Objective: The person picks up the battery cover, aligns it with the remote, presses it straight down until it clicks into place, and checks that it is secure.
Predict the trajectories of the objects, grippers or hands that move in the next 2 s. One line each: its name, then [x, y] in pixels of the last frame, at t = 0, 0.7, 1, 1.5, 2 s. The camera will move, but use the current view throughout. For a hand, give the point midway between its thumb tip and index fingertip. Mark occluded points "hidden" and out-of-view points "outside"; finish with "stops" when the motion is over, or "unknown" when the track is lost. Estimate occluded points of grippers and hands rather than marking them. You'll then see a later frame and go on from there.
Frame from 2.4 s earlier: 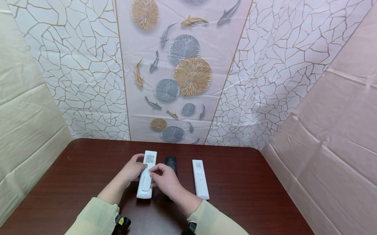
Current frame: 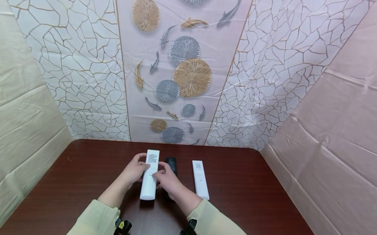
right hand: [160, 167] [160, 168] [164, 167] [177, 171] [190, 177]

